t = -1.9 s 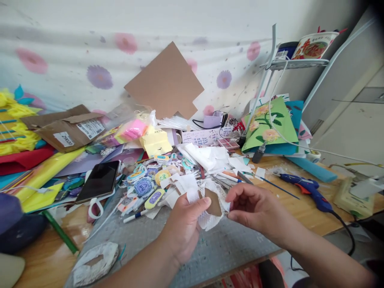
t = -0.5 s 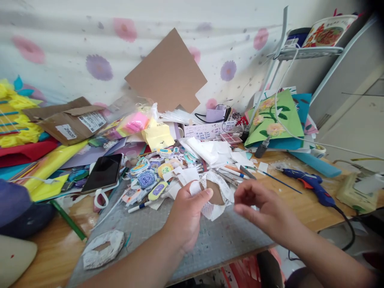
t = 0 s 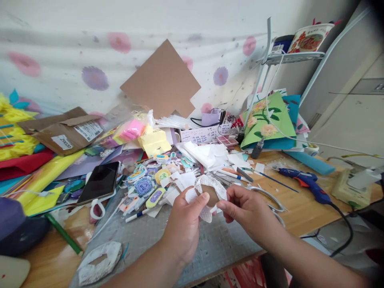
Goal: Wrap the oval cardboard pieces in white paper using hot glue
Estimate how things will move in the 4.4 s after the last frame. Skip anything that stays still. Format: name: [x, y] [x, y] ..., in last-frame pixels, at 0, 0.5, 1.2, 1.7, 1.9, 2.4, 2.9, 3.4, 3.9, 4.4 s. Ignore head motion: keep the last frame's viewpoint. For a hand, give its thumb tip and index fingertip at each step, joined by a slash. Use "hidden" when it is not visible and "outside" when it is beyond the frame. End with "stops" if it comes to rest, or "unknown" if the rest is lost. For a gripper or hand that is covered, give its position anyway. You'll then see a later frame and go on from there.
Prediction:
oval cardboard piece wrapped in white paper: [210, 197] [209, 196] [208, 196] [210, 195] [212, 197] [225, 206] [228, 213] [224, 216] [210, 192] [213, 194]
left hand: [210, 193]/[209, 192] [211, 192]/[208, 189] [213, 193]/[208, 188] [213, 192]/[212, 190] [213, 192]/[213, 189] [198, 183]/[213, 198] [211, 219]/[231, 204] [216, 219]/[221, 207] [206, 212]/[210, 172] [209, 218]/[211, 173]
right hand: [217, 201]/[229, 208] [214, 200]/[227, 208] [211, 197]/[227, 204] [219, 196]/[228, 202] [225, 190]/[228, 203] [232, 192]/[236, 201] [230, 196]/[235, 205] [217, 201]/[225, 205] [307, 176]/[310, 181] unknown

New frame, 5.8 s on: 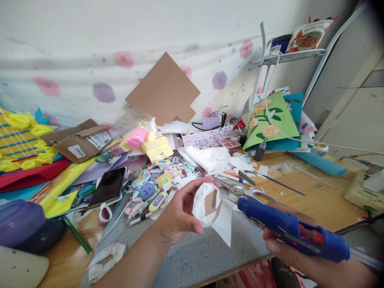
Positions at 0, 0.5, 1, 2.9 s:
left hand: [201, 233]/[211, 181] [201, 237]/[211, 181] [202, 240]/[211, 182] [201, 241]/[212, 182]

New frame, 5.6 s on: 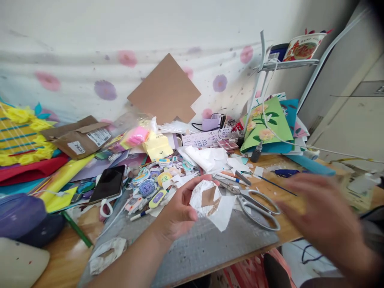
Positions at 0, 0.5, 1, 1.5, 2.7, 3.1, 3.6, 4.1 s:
oval cardboard piece wrapped in white paper: [206, 198] [207, 206] [212, 216] [213, 215] [211, 204] [211, 202] stops
left hand: [197, 217]/[209, 178] [193, 223]/[211, 185] [204, 242]/[219, 192] [203, 245]/[221, 194] [205, 226]/[213, 182] [209, 222]/[212, 183] [211, 224]/[211, 182] [213, 225]/[213, 183]
right hand: [266, 206]/[270, 198] [236, 212]/[231, 216] [228, 207]/[227, 212] [228, 211]/[228, 198] [232, 226]/[230, 223] [235, 220]/[225, 219] [230, 215]/[219, 211] [226, 215]/[217, 201]

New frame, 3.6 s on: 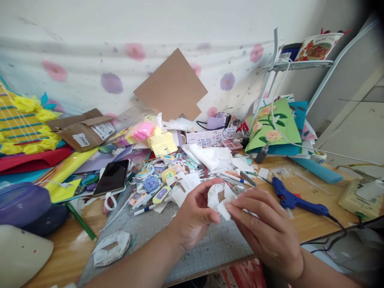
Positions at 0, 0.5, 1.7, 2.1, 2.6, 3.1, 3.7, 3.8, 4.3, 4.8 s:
oval cardboard piece wrapped in white paper: [221, 199] [222, 200] [233, 205] [220, 191] [214, 189] [210, 185] [218, 190] [217, 191] [220, 199] [226, 208]
left hand: [223, 222]/[220, 180] [225, 224]/[222, 182] [221, 206]/[229, 212] [222, 201]/[221, 202] [221, 197]/[221, 198] [214, 192]/[211, 197] [219, 194]/[221, 197] [217, 192]/[220, 195] [218, 193]/[218, 207] [222, 199]/[219, 219]
right hand: [239, 215]/[229, 210] [234, 214]/[226, 200] [243, 207]/[223, 204] [235, 211]/[234, 198] [227, 203]/[221, 202] [233, 217]/[224, 215] [222, 199]/[235, 207] [222, 201]/[234, 209] [224, 194]/[234, 208] [225, 192]/[232, 206]

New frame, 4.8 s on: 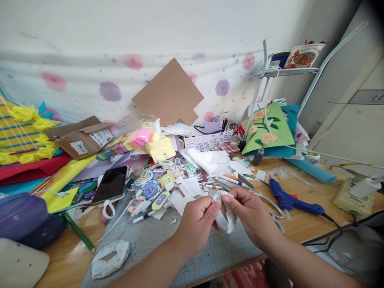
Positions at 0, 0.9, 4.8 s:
oval cardboard piece wrapped in white paper: [224, 211] [226, 222] [205, 192]
blue hot glue gun: [288, 200] [288, 200] [271, 216]
left hand: [220, 202]/[218, 222] [226, 208]/[219, 227] [212, 197]/[211, 191]
right hand: [223, 195]/[230, 209] [231, 199]/[225, 192] [250, 218]/[250, 217]

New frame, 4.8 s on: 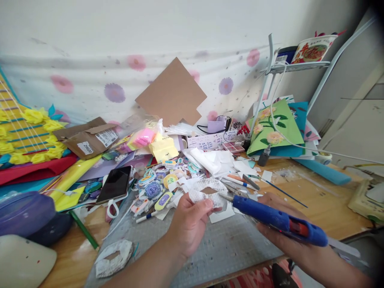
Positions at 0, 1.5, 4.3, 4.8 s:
oval cardboard piece wrapped in white paper: [208, 194] [225, 198] [194, 264] [184, 250]
blue hot glue gun: [279, 221] [281, 233] hidden hidden
left hand: [215, 200]/[214, 193] [221, 199]/[222, 208] [187, 266]/[184, 276] [179, 252]/[176, 265]
right hand: [256, 223]/[256, 221] [269, 231]/[271, 235] unknown

